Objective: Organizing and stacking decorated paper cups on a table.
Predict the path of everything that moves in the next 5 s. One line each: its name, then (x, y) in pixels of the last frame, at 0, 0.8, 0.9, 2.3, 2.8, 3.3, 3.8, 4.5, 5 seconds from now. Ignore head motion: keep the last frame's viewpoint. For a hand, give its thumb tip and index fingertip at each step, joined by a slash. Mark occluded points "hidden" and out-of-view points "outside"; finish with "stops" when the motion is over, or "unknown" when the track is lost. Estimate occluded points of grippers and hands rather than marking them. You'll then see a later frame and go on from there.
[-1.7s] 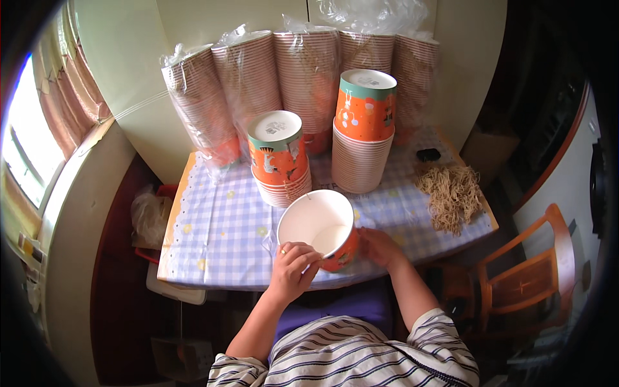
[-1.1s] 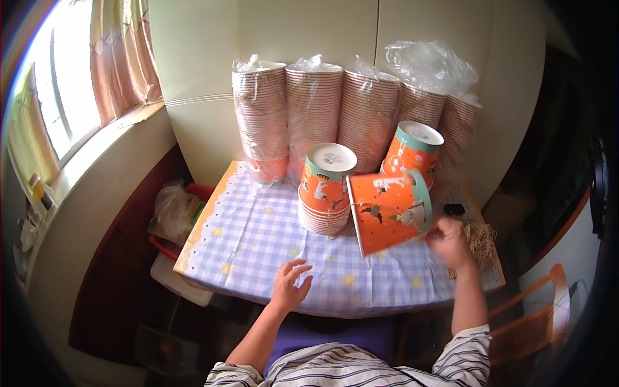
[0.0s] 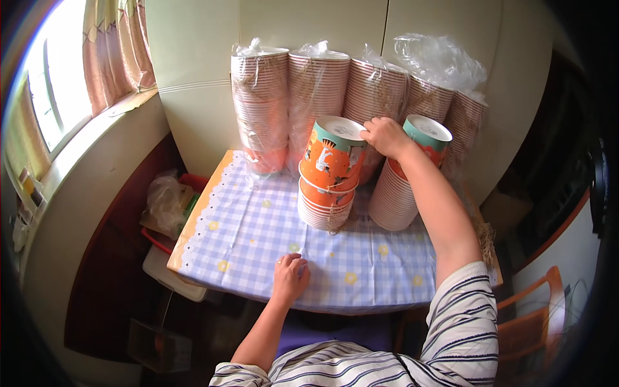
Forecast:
orange paper cup with animal print: (334, 155) (331, 167) stops
orange paper cup with white dot pattern: (426, 141) (426, 141) (426, 141) (426, 141) (422, 150) (422, 148) (486, 97) (399, 242) (370, 255)
right hand: (368, 136)/(369, 137) (361, 150)/(365, 151) (361, 150)/(365, 151) (367, 220)/(367, 217) (430, 145)/(441, 125) (431, 142)/(439, 133) (502, 118)/(513, 117) (430, 256)/(425, 254) (407, 261)/(406, 261)

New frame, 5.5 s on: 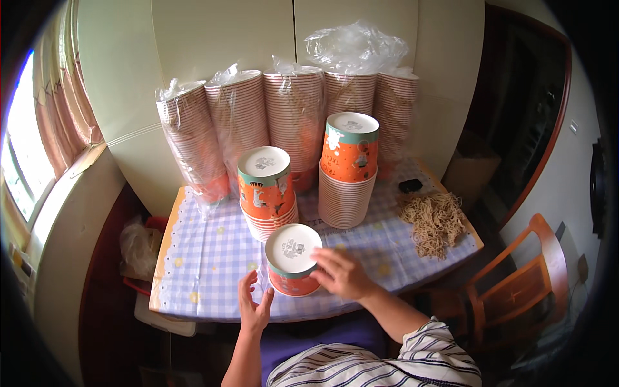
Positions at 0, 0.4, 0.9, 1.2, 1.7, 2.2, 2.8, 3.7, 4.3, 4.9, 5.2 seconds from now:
tall stack of orange paper cups: (347, 172) (347, 172) (347, 172) (347, 172) (347, 172) (347, 172) (347, 172) (361, 169) (385, 164) (229, 133) (177, 227)
orange paper cup with white dot pattern: (294, 258) (293, 258) (293, 258) (289, 260) (260, 265) (316, 257) (304, 273) stops
orange paper cup with white animal and lettering: (350, 147) (347, 147) (346, 138) (356, 103) (405, 158) (383, 241) stops
orange paper cup with white dot pattern: hidden hidden hidden (344, 153) (344, 153) (344, 153) (344, 153) (366, 148) (405, 147) (244, 95) (167, 210)
left hand: (272, 289)/(254, 271) (293, 286)/(275, 265) (294, 281)/(289, 267) (289, 282)/(285, 271) (261, 289)/(255, 280) (315, 279)/(314, 266) (305, 180)/(300, 178) (317, 169)/(321, 180) (340, 176)/(345, 180) (176, 197)/(194, 192) (172, 269)/(190, 266)
right hand: (318, 268)/(319, 254) (357, 143)/(362, 124) (358, 128)/(361, 118) (382, 98)/(386, 87) (454, 175)/(460, 164) (390, 247)/(395, 240) (397, 146)/(391, 157) (385, 134)/(382, 130) (438, 141)/(421, 149) (322, 62)/(299, 66) (176, 178)/(179, 181)

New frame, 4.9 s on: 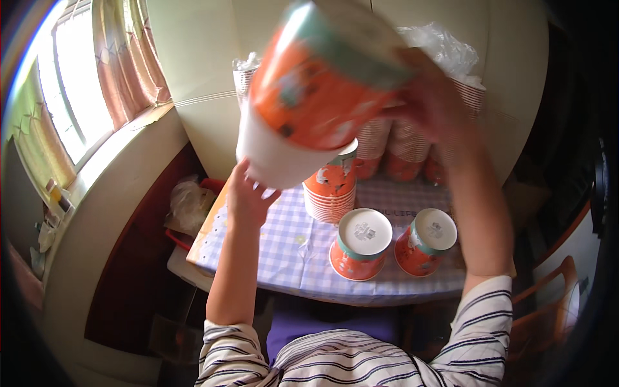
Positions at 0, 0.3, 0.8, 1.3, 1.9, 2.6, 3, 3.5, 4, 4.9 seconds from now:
orange paper cup with animal print: (331, 176) (331, 176) (331, 176) (331, 176) (331, 176) (331, 176) (331, 176) (312, 161) (312, 162) (290, 162)
short stack of orange paper cups: (330, 191) (330, 191) (330, 191) (330, 191) (330, 191) (330, 191) (326, 177) (313, 175) (313, 175) (291, 174)
tall stack of orange paper cups: (309, 106) (236, 188) (241, 195) stops
orange paper cup with white dot pattern: (361, 244) (361, 244) (361, 244) (361, 244) (387, 186) (381, 194) stops
orange paper cup with white animal and lettering: (426, 241) (426, 241) (426, 241) (421, 241) (433, 188) (426, 195) stops
orange paper cup with white dot pattern: (327, 75) (231, 170) (232, 176) stops
left hand: (244, 158)/(261, 158) (220, 228)/(237, 229) (232, 234)/(233, 236) (343, 276)/(334, 249) (387, 198)/(384, 186) (321, 230)/(311, 219) (294, 206)/(290, 203) (287, 193)/(296, 190) (288, 205)/(289, 198) (292, 211)/(280, 209)
right hand: (399, 58)/(377, 58) (248, 142)/(249, 145) (241, 153)/(247, 156) (431, 252)/(439, 230) (437, 196)/(442, 190) (385, 181)/(380, 180) (353, 191)/(350, 190) (343, 195)/(338, 196) (346, 189)/(340, 189) (321, 188)/(313, 187)

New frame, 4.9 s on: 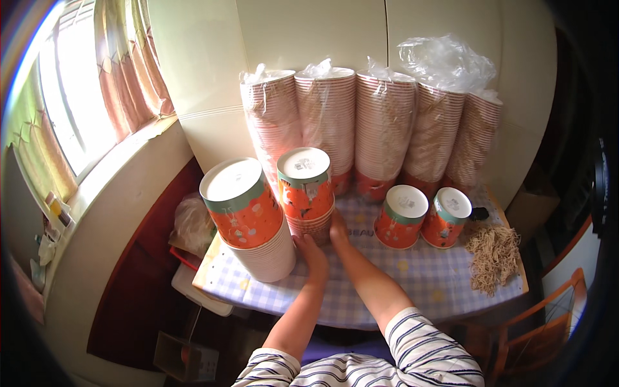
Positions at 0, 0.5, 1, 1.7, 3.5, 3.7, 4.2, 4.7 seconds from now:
orange paper cup with white dot pattern: (401, 217) (401, 217) (401, 217) (401, 217) (368, 227) (369, 219) (365, 214) (365, 213)
orange paper cup with white dot pattern: (241, 202) (241, 202) (235, 204) (231, 211) (418, 219) (420, 218) (415, 223) (415, 221)
left hand: (306, 233)/(293, 230) (317, 264)/(304, 251) (253, 265)/(215, 254) (259, 253)/(209, 238) (373, 245)/(359, 219) (371, 233)/(361, 209) (366, 227)/(358, 201) (368, 238)/(357, 214)
right hand: (336, 208)/(326, 206) (336, 209)/(332, 208) (239, 212)/(236, 182) (224, 206)/(227, 198) (431, 227)/(434, 221) (433, 227)/(436, 223) (428, 224)/(426, 224) (434, 223)/(437, 212)

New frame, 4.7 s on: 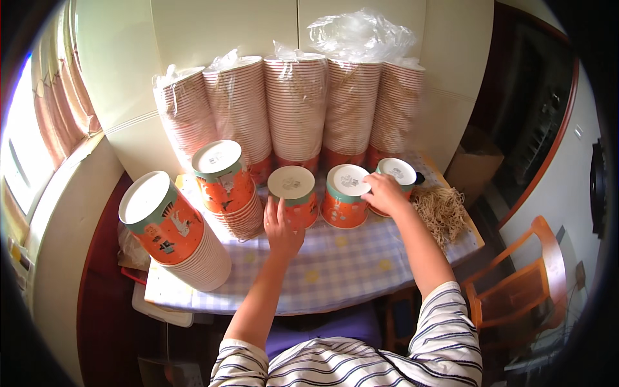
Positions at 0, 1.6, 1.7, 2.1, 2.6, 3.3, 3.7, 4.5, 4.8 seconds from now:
orange paper cup with white dot pattern: (292, 196) (292, 197) (292, 197) (292, 197) (292, 197) (288, 196) (271, 209) stops
orange paper cup with white dot pattern: (346, 195) (348, 196) (348, 196) (348, 196) (348, 196) (341, 193) (303, 224) stops
orange paper cup with animal print: (161, 218) (161, 218) (161, 218) (161, 218) (161, 218) (161, 218) (161, 218) (163, 215) (149, 195)
left hand: (299, 221)/(282, 198) (318, 265)/(314, 249) (318, 265)/(314, 249) (318, 265)/(313, 249) (318, 263)/(311, 246) (306, 222)/(278, 201) (204, 252)/(189, 243) (195, 254)/(148, 257) (188, 254)/(148, 253)
right hand: (365, 194)/(367, 184) (425, 200)/(431, 188) (419, 198)/(426, 184) (404, 193)/(411, 186) (392, 195)/(399, 180) (355, 202)/(361, 181) (308, 192)/(310, 172) (149, 210)/(148, 199) (136, 185)/(137, 171)

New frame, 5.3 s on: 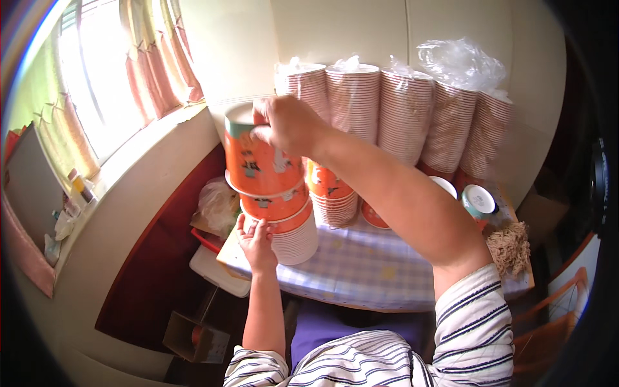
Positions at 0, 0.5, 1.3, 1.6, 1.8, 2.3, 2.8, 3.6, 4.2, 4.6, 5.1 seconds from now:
orange paper cup with animal print: (263, 149) (418, 151) (420, 167) stops
orange paper cup with animal print: (274, 203) (274, 203) (274, 177) (268, 127) (385, 73) (481, 171) (474, 173) stops
orange paper cup with white dot pattern: hidden hidden hidden (278, 192) (278, 192) (278, 192) (278, 192) (274, 188) (344, 92) (474, 121) (466, 134)
left hand: (264, 219)/(245, 213) (262, 223)/(245, 215) (267, 222)/(247, 214) (268, 228)/(251, 217) (268, 235)/(254, 224) (268, 237)/(254, 227) (263, 241)/(248, 230) (282, 236)/(253, 227) (277, 235)/(250, 227) stops
right hand: (263, 131)/(269, 121) (417, 143)/(424, 136) (286, 178)/(282, 154) (281, 124)/(287, 109) (427, 75)/(435, 59) (486, 172)/(492, 164) (428, 147)/(432, 134) (277, 189)/(276, 178) (350, 92)/(355, 84) (468, 110)/(475, 104) (470, 118)/(477, 101)

